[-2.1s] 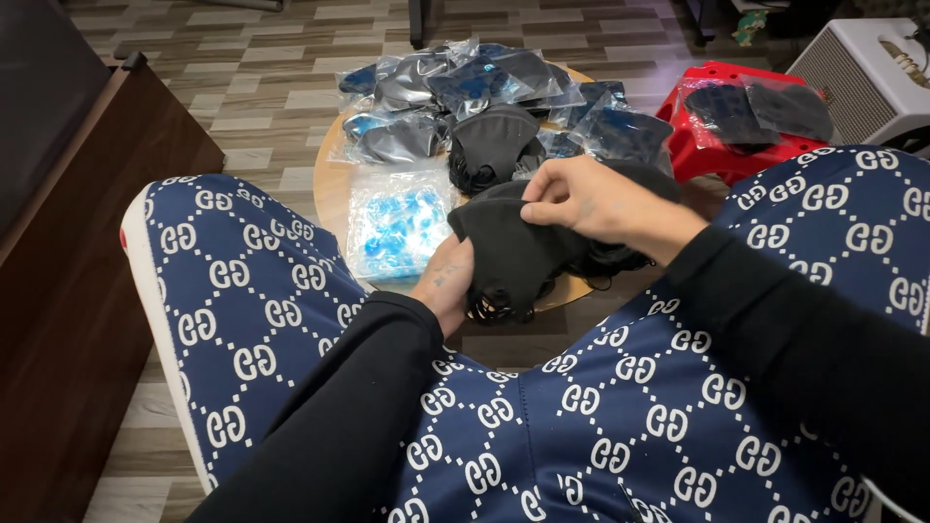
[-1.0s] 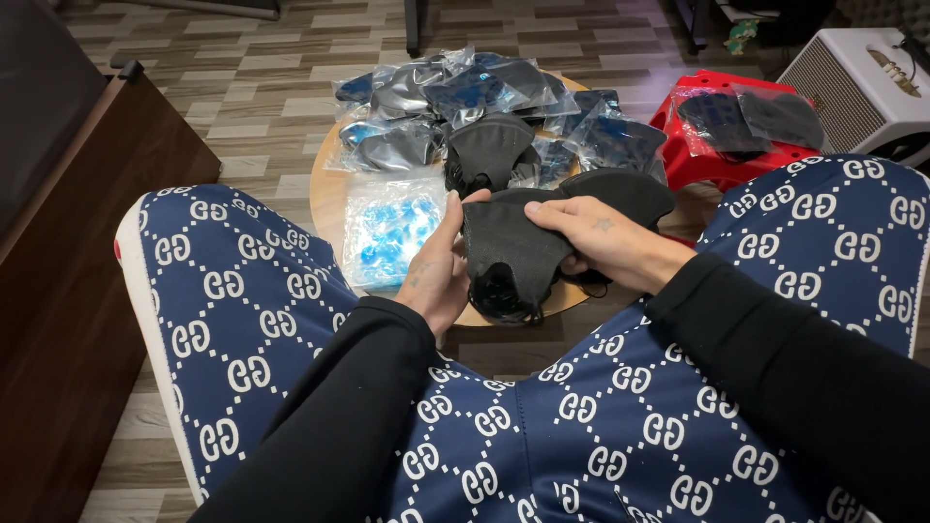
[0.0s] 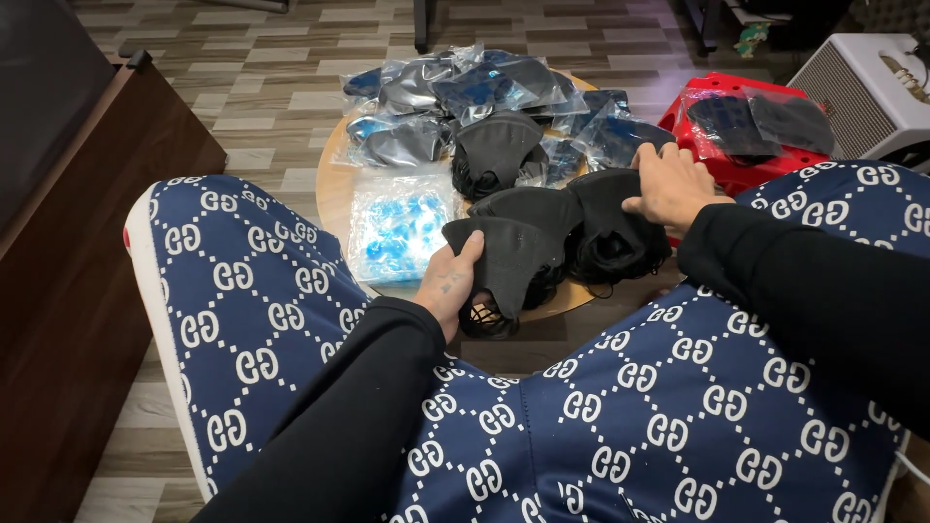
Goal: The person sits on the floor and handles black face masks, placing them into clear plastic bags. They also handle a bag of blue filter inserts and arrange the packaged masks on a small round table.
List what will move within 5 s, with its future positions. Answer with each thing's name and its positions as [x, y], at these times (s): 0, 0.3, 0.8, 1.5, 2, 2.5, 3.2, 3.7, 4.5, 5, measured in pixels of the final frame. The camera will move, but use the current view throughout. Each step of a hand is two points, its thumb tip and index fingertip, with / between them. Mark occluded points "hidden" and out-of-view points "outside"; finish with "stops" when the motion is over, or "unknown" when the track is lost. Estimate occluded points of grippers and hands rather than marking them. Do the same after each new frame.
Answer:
stack of black face masks: [503, 267] [503, 268] [499, 261] [514, 269] [519, 250] [518, 265] [499, 267] [499, 265] [508, 267] [513, 264]
black face mask: [613, 212] [616, 209] [553, 244] [523, 255] hidden hidden hidden hidden hidden hidden
black face mask: hidden hidden hidden hidden hidden hidden [615, 209] [625, 190] [521, 250] hidden
left hand: [485, 225]/[479, 242] [486, 224]/[476, 240] [487, 210]/[479, 226] [501, 187]/[503, 218] [460, 191]/[487, 183] [508, 211]/[518, 224] [479, 226]/[475, 242] [480, 224]/[476, 241] [506, 212]/[502, 228] [495, 205]/[494, 228]
right hand: [626, 206]/[640, 170] [637, 180]/[645, 161] [563, 198]/[549, 207] [533, 220]/[541, 213] [537, 204]/[535, 237] [526, 205]/[534, 237] [627, 205]/[643, 167] [648, 164]/[651, 160] [532, 230]/[537, 214] [529, 219]/[537, 225]

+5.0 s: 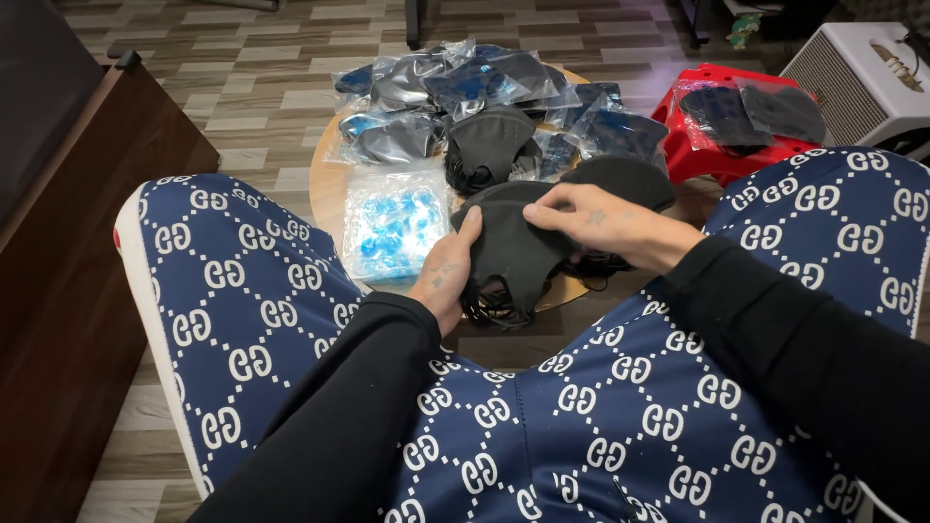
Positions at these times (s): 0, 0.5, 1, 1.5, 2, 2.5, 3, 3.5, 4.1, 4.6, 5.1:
black face mask: hidden hidden hidden [612, 196] [622, 191] [564, 244] [515, 248] hidden hidden hidden hidden
left hand: [491, 199]/[491, 222] [457, 194]/[485, 188] [487, 216]/[487, 228] [478, 220]/[473, 234] [479, 219]/[471, 233] [479, 211]/[469, 223] [495, 193]/[500, 220] [457, 180]/[488, 181] [467, 192]/[498, 188] [473, 224]/[471, 241] [482, 223]/[470, 242]
right hand: [526, 213]/[534, 219] [525, 201]/[525, 236] [540, 192]/[548, 202] [610, 199]/[624, 150] [628, 173]/[639, 153] [562, 201]/[545, 206] [521, 218]/[531, 206] [524, 200]/[528, 231] [515, 204]/[516, 239] [587, 183]/[597, 170] [621, 183]/[633, 165]

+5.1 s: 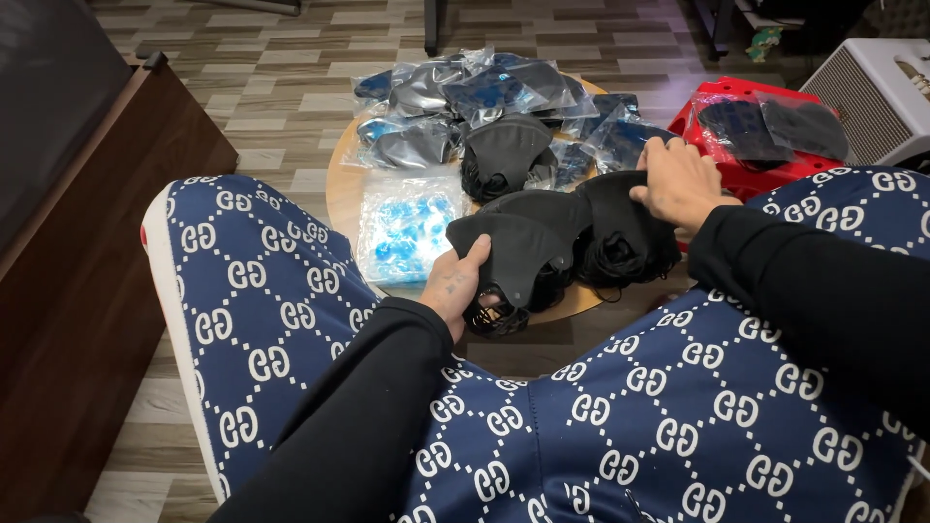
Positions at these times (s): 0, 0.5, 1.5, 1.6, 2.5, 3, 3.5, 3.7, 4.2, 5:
black face mask: [628, 212] [634, 174] [531, 257] hidden hidden hidden hidden hidden hidden hidden
black face mask: hidden hidden hidden hidden hidden hidden hidden [625, 213] [633, 188] [527, 253]
left hand: [498, 228]/[484, 246] [495, 224]/[481, 243] [511, 212]/[504, 235] [509, 214]/[500, 236] [508, 227]/[507, 239] [493, 231]/[483, 244] [493, 230]/[481, 243] [493, 230]/[479, 245] [483, 227]/[481, 234] [513, 186]/[506, 220]
right hand: [635, 192]/[647, 174] [656, 144]/[647, 141] [542, 222]/[554, 214] [544, 219]/[553, 217] [541, 209]/[548, 226] [626, 204]/[634, 170] [631, 209]/[640, 175] [632, 204]/[643, 173] [638, 151]/[634, 150] [538, 224]/[551, 215]

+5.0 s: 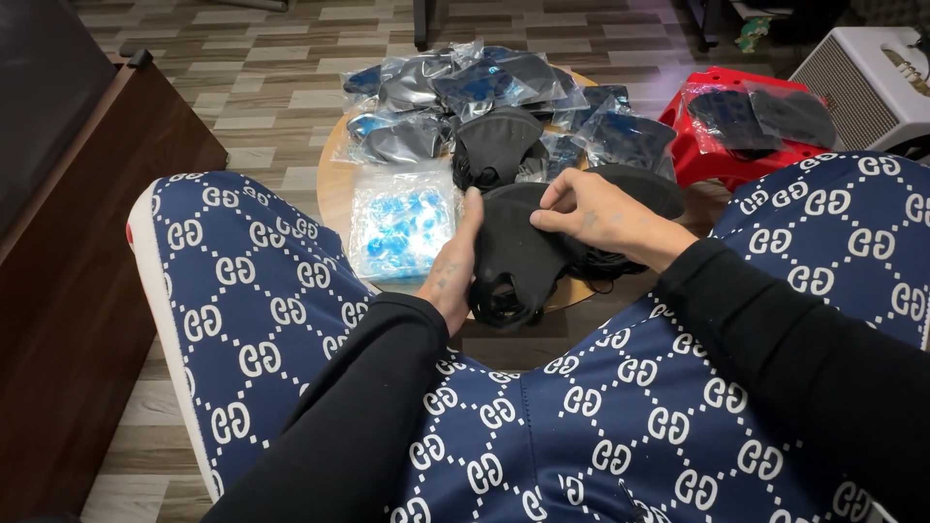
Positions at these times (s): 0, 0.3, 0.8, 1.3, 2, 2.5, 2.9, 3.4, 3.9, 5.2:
stack of black face masks: [514, 261] [519, 257] [521, 249] [535, 236] [576, 209] [577, 211] [576, 207] [580, 208] [580, 190] [578, 180]
clear plastic bag: hidden hidden hidden hidden [406, 215] [413, 218] [415, 216] [417, 215] [440, 176] [519, 193]
left hand: [507, 177]/[500, 212] [498, 192]/[503, 209] [458, 179]/[489, 178] [512, 216]/[507, 207] [457, 241]/[422, 230] [410, 211]/[383, 202] [403, 211]/[370, 200] [397, 183]/[389, 178] [435, 166]/[422, 158] [532, 170]/[515, 155]
right hand: [533, 217]/[546, 207] [529, 208]/[537, 234] [534, 199]/[538, 239] [551, 183]/[552, 202] [575, 188]/[573, 188] [576, 190]/[575, 193] [576, 189]/[576, 192] [578, 188]/[577, 193] [580, 163]/[575, 158] [559, 163]/[553, 161]

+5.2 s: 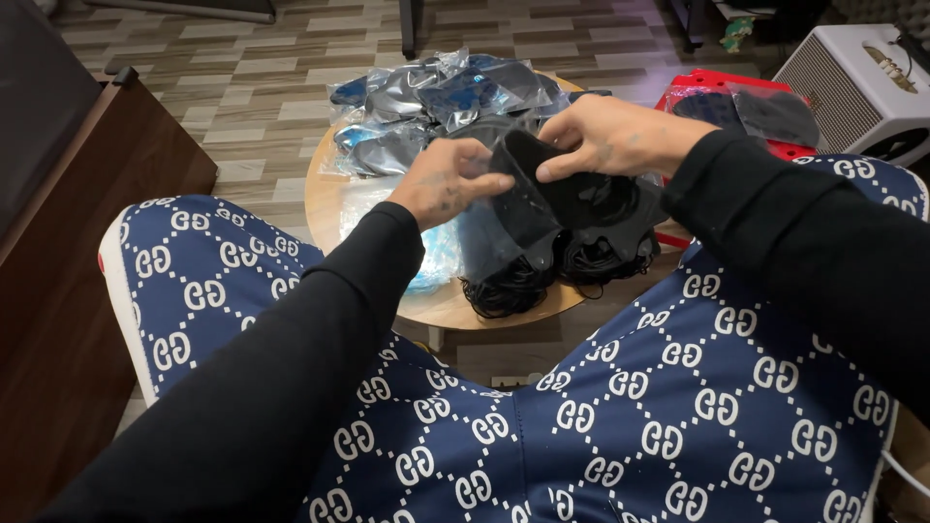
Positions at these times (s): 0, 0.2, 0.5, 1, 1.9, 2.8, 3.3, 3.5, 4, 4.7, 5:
stack of black face masks: [559, 192] [561, 195] [546, 206] [525, 206] [509, 176] [596, 101] hidden hidden hidden hidden hidden
clear plastic bag: [501, 206] [500, 209] [506, 212] [517, 202] [507, 171] [588, 101] hidden hidden hidden hidden hidden
left hand: [513, 183]/[496, 167] [509, 181]/[491, 157] [515, 180]/[505, 168] [525, 166]/[494, 102] [475, 165]/[471, 159] [578, 159]/[562, 156] [543, 208]/[533, 202] [496, 209]/[492, 209] [498, 222]/[493, 222] [494, 231]/[490, 231] [490, 239]/[485, 236]
right hand: [539, 176]/[534, 174] [552, 183]/[546, 181] [540, 190]/[524, 173] [541, 201]/[528, 195] [581, 151]/[568, 162] [645, 135]/[635, 143] [871, 97]/[856, 91] unknown

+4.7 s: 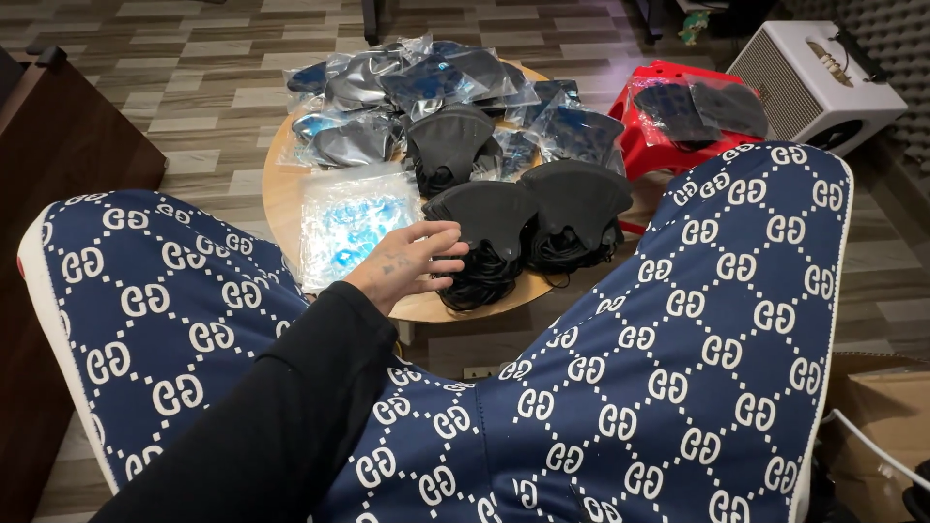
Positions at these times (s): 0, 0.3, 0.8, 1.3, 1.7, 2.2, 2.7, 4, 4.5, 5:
black face mask: hidden hidden hidden hidden [567, 200] [567, 200] [570, 191] [443, 251] [441, 265] [444, 266]
black face mask: hidden hidden hidden hidden hidden hidden hidden [572, 188] [467, 242] [465, 251]
left hand: [460, 230]/[457, 228] [456, 237]/[453, 234] [451, 248]/[447, 246] [363, 193]/[393, 249] [407, 225]/[405, 243] [427, 247]/[432, 257] [454, 226]/[449, 230] [429, 220]/[424, 227] [445, 219]/[444, 229] [424, 198]/[436, 228]
right hand: [837, 172]/[831, 168] [781, 178]/[776, 173] unknown

